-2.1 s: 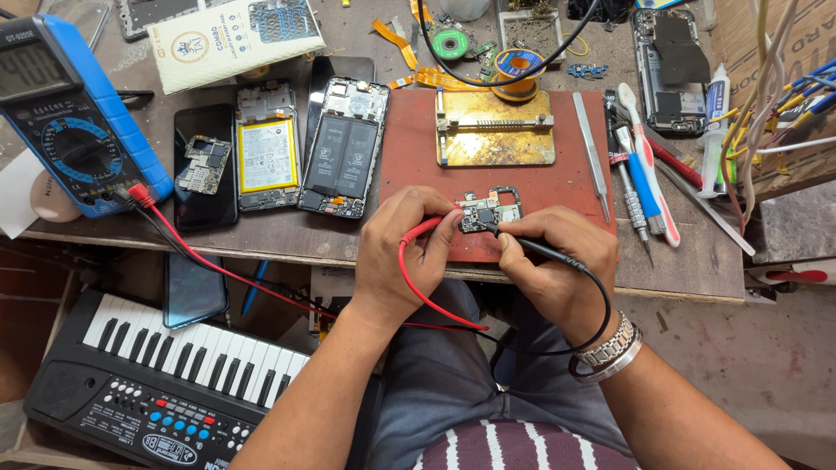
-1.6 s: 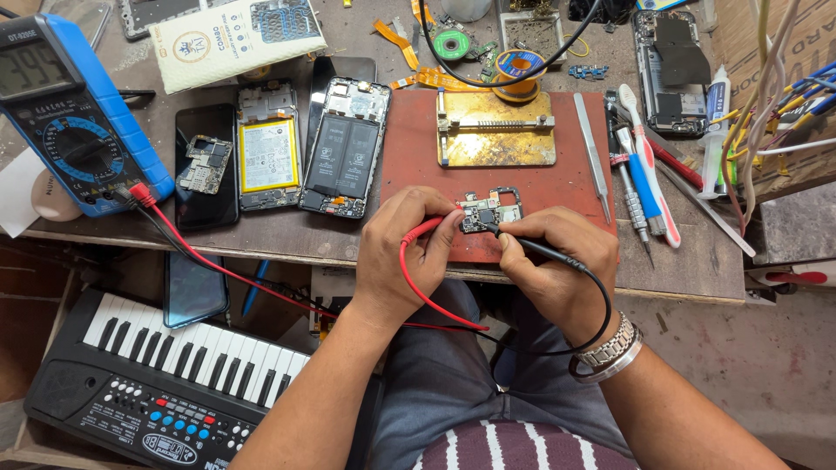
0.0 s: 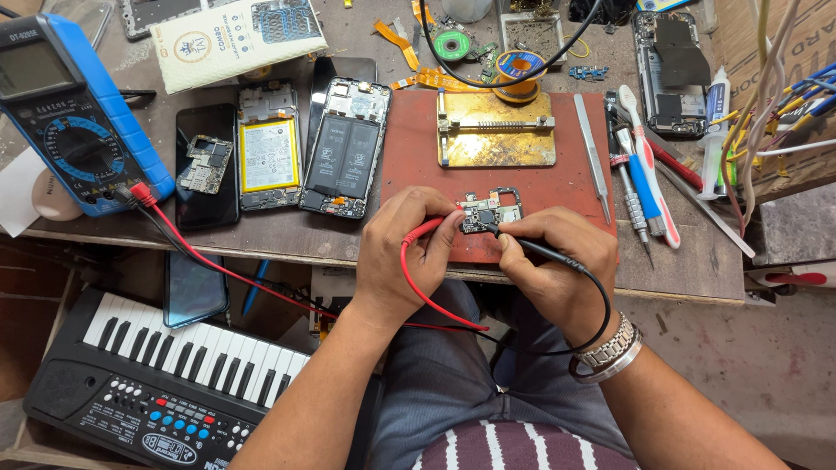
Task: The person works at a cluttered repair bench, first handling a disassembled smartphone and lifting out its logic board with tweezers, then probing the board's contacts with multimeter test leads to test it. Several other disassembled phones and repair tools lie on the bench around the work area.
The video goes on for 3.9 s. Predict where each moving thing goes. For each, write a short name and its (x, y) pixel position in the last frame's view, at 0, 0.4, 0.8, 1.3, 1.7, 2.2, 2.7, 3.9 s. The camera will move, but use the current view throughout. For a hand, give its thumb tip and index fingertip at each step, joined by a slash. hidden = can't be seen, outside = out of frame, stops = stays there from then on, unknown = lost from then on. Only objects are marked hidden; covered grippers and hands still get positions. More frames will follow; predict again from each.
black multimeter probe: (537, 247) (537, 247) (537, 247) (537, 247) (536, 246) (535, 247) (535, 248) (549, 234)
right hand: (508, 236)/(508, 224) (508, 236)/(509, 223) (507, 236)/(507, 224) (507, 235)/(508, 225) (507, 235)/(510, 223) (507, 236)/(507, 225) (506, 237)/(506, 224) (516, 215)/(522, 201)

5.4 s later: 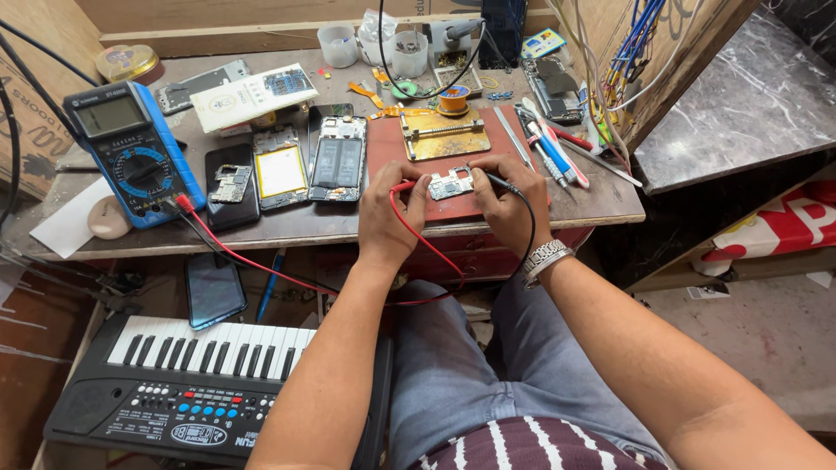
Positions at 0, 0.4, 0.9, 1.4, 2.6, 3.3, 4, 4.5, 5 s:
red multimeter probe: (405, 187) (406, 186) (407, 184) (404, 186) (405, 217) (415, 221) (414, 222) (416, 221) (422, 219)
black multimeter probe: (496, 180) (496, 183) (495, 181) (501, 182) (523, 207) (514, 221) stops
left hand: (431, 172)/(419, 177) (430, 174)/(419, 178) (433, 169)/(421, 174) (432, 173)/(419, 178) (438, 201)/(426, 202) (445, 206)/(431, 206) stops
right hand: (467, 160)/(467, 155) (465, 161)/(467, 156) (462, 159)/(464, 153) (468, 159)/(468, 152) (493, 208)/(495, 191) (484, 220)/(483, 204) (477, 222)/(473, 206) stops

